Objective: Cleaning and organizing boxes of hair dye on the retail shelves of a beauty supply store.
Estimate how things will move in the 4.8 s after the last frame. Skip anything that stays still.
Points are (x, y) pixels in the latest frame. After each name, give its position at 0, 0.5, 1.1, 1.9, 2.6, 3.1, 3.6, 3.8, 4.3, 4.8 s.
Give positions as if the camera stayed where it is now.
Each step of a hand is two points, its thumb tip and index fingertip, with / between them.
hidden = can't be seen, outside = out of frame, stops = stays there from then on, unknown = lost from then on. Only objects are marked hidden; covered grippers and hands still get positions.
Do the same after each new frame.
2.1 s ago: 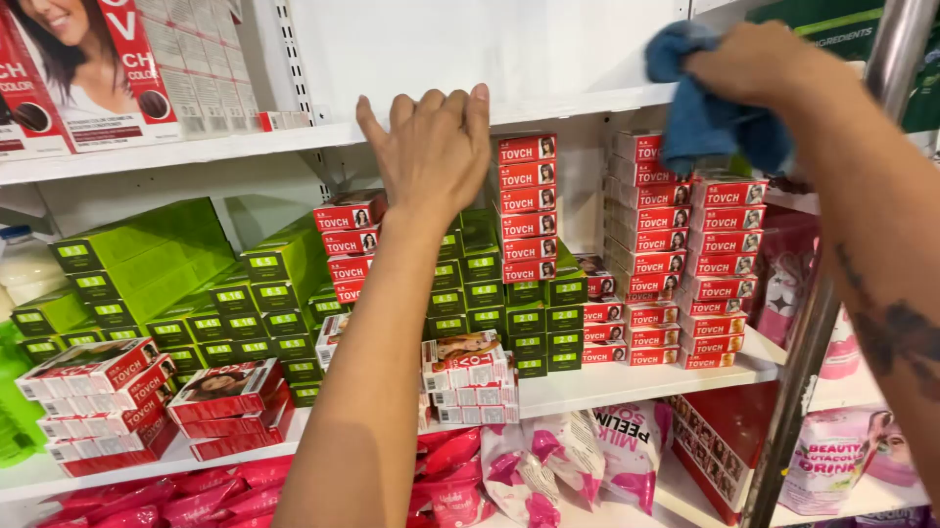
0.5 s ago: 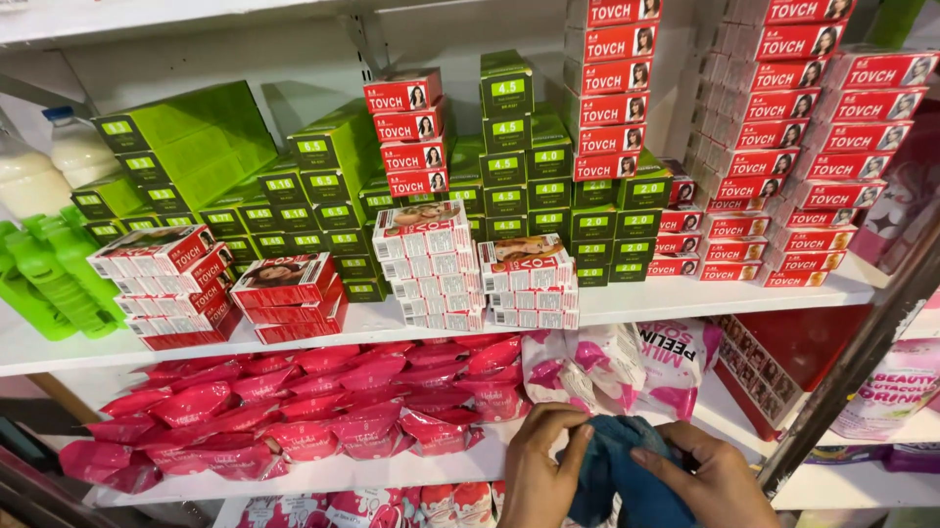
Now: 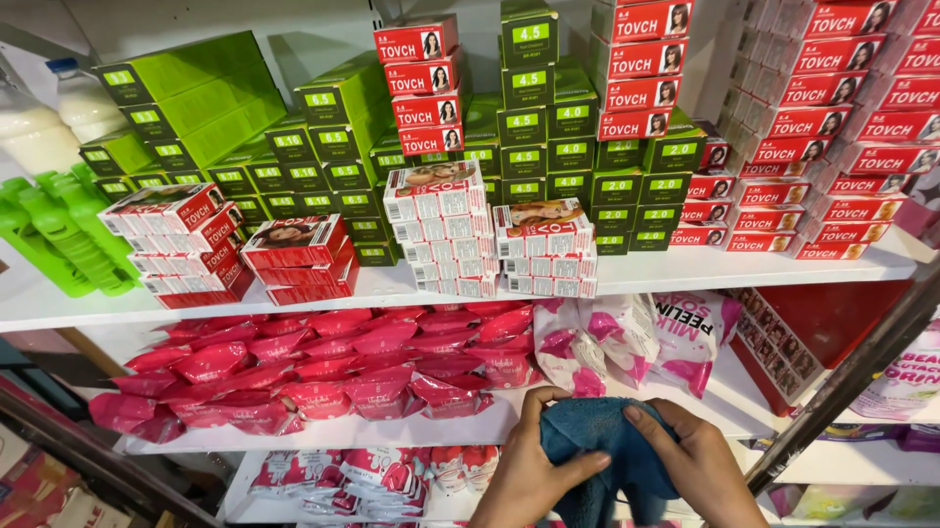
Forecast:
blue cleaning cloth: (609, 455) (562, 465) (556, 445) (149, 207) (364, 201) (380, 246) (374, 268) (367, 276) (351, 263) (351, 263)
left hand: (591, 437)/(560, 392) (515, 423)/(512, 401) (530, 464)/(512, 404) outside (360, 243)/(364, 198) (386, 290)/(370, 260) (395, 297)/(373, 263) (387, 292)/(361, 258) outside outside
right hand: (634, 418)/(629, 420) (600, 485)/(598, 404) (579, 441)/(577, 420) (211, 176)/outside (384, 221)/(367, 184) (400, 249)/(390, 236) (361, 255)/(351, 233) (346, 251)/(327, 224) outside outside

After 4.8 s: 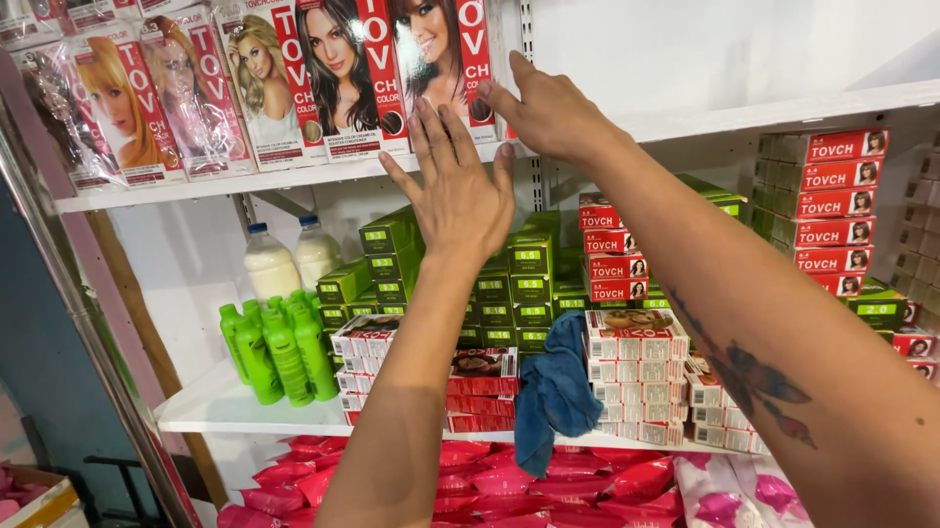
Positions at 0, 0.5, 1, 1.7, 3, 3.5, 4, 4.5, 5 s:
multipack of brown hair dye boxes (6.4): (448, 66) (450, 69) (460, 62) (503, 41) (523, 46) (528, 37) (523, 40) (525, 45) (543, 43)
left hand: (505, 148)/(438, 105) (519, 144)/(454, 97) (483, 126)/(426, 91) (482, 145)/(403, 76) (487, 134)/(459, 105) (483, 107)/(477, 89) (475, 49)/(463, 45) (481, 58)/(471, 49) (491, 62)/(475, 60)
right hand: (482, 86)/(522, 54) (486, 82)/(485, 58) (498, 85)/(489, 68) (448, 93)/outside (483, 91)/outside (486, 85)/outside (491, 89)/outside (488, 82)/outside (506, 86)/outside

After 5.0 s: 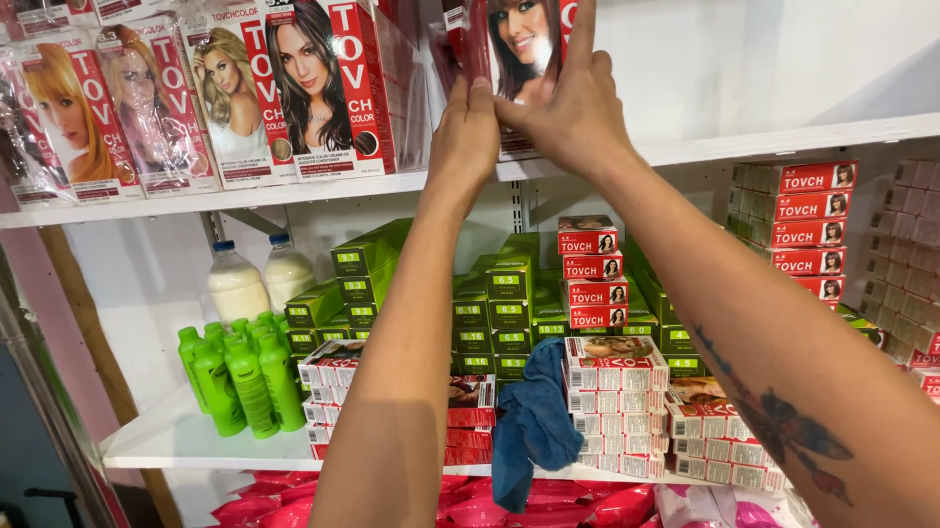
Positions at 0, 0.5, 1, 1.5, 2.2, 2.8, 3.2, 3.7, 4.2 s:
multipack of brown hair dye boxes (6.4): (535, 59) (542, 58) (566, 57) (601, 48) (649, 40) (685, 33) (715, 19) (778, 14) (819, 12)
left hand: (477, 79)/(459, 77) (428, 103)/(409, 91) (471, 91)/(483, 98) (489, 95)/(487, 97) (513, 116)/(509, 98) (622, 103)/(617, 87) (650, 100)/(645, 92) (715, 95)/(698, 80) (739, 98)/(716, 94)
right hand: (491, 103)/outside (497, 112)/outside (518, 109)/outside (555, 106)/outside (602, 96)/outside (623, 96)/outside (652, 90)/outside (705, 83)/outside (744, 80)/outside

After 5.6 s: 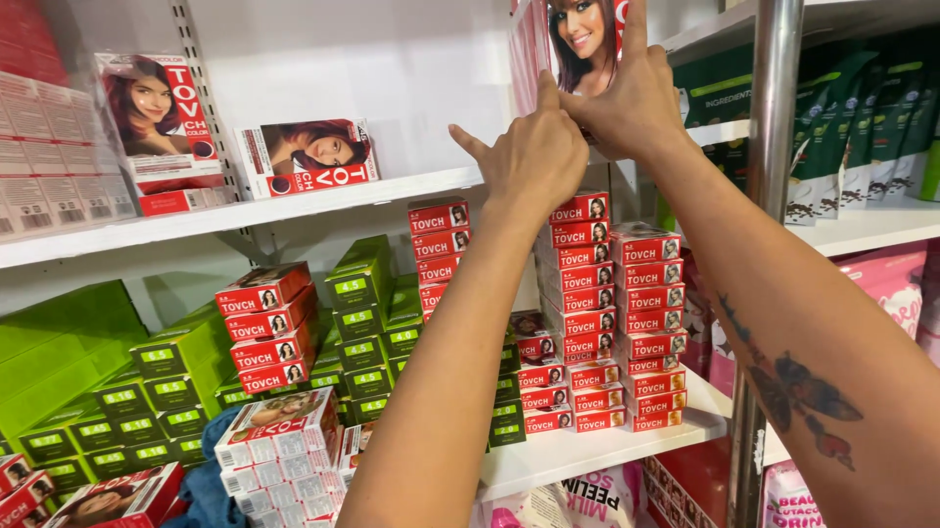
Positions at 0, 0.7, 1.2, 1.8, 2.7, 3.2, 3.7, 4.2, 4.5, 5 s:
multipack of brown hair dye boxes (6.4): (590, 51) (636, 50) (639, 70) (637, 86) (641, 91) (641, 100) (578, 96) stops
left hand: (560, 122)/(534, 70) (613, 124)/(598, 58) (615, 126)/(605, 64) (618, 140)/(611, 74) (612, 157)/(615, 88) (563, 141)/(536, 93) (502, 139)/(478, 88) (227, 162)/(210, 117) (182, 191)/(168, 150) (106, 231)/(109, 204)
right hand: (552, 95)/outside (610, 94)/(683, 2) (617, 86)/(655, 50) (614, 94)/(656, 74) (610, 118)/(674, 54) (622, 128)/(681, 59) (528, 119)/(570, 46) (374, 149)/(385, 97) (317, 162)/(314, 128) (245, 175)/(254, 165)

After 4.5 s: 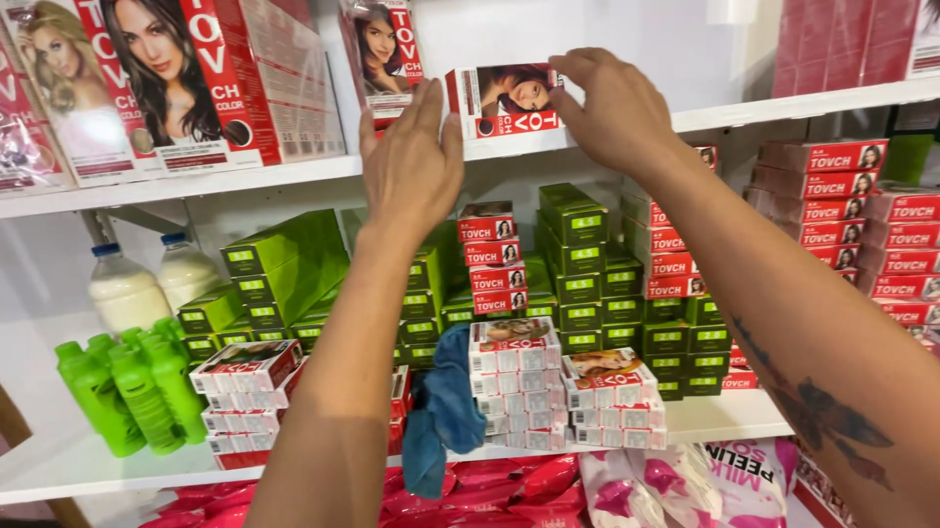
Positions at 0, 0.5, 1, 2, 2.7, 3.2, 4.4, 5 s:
plastic-wrapped burgundy hair dye pack: (385, 56) (385, 56) (385, 56) (385, 56) (385, 56) (385, 56) (413, 50) (418, 48)
left hand: (451, 119)/(432, 81) (399, 151)/(391, 129) (338, 139)/(333, 113) (348, 140)/(331, 91) (404, 106)/(372, 29) (411, 113)/(384, 73) (400, 77)/(382, 81) (411, 67)/(381, 56)
right hand: (557, 94)/(554, 59) (507, 104)/(507, 95) (375, 133)/(374, 135) (378, 127)/(369, 75) (412, 89)/(403, 31) (436, 125)/(418, 65) (441, 102)/(445, 41) (453, 89)/(458, 55)

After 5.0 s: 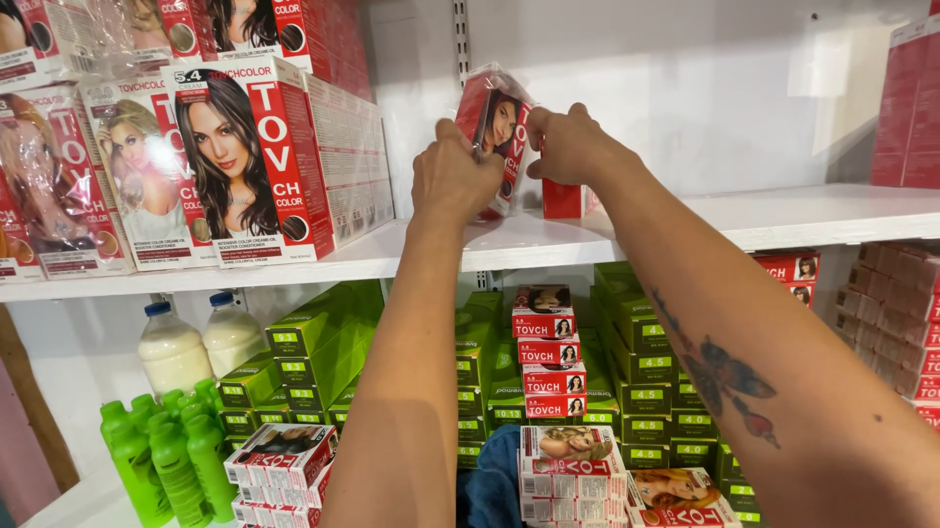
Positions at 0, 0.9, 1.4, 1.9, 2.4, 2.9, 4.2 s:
multipack of brown hair dye boxes (6.4): (911, 106) (911, 106) (911, 106) (911, 106) (911, 106) (911, 106) outside
plastic-wrapped burgundy hair dye pack: (495, 135) (507, 113) (633, 102) (761, 87) (755, 85) (761, 82) (762, 94)
single burgundy hair dye box: (570, 188) (583, 73) (744, 73) (920, 42) (904, 68) (874, 72) (911, 87)
left hand: (492, 161)/(461, 148) (524, 157)/(489, 158) (662, 128)/(631, 131) (779, 122)/(706, 99) (807, 133)/(715, 113) (817, 137)/(714, 103) (791, 137)/(704, 94)
right hand: (531, 180)/(538, 145) (577, 142)/(603, 47) (765, 135)/(784, 32) (917, 123)/outside (910, 147)/(909, 82) (850, 152)/(829, 104) outside

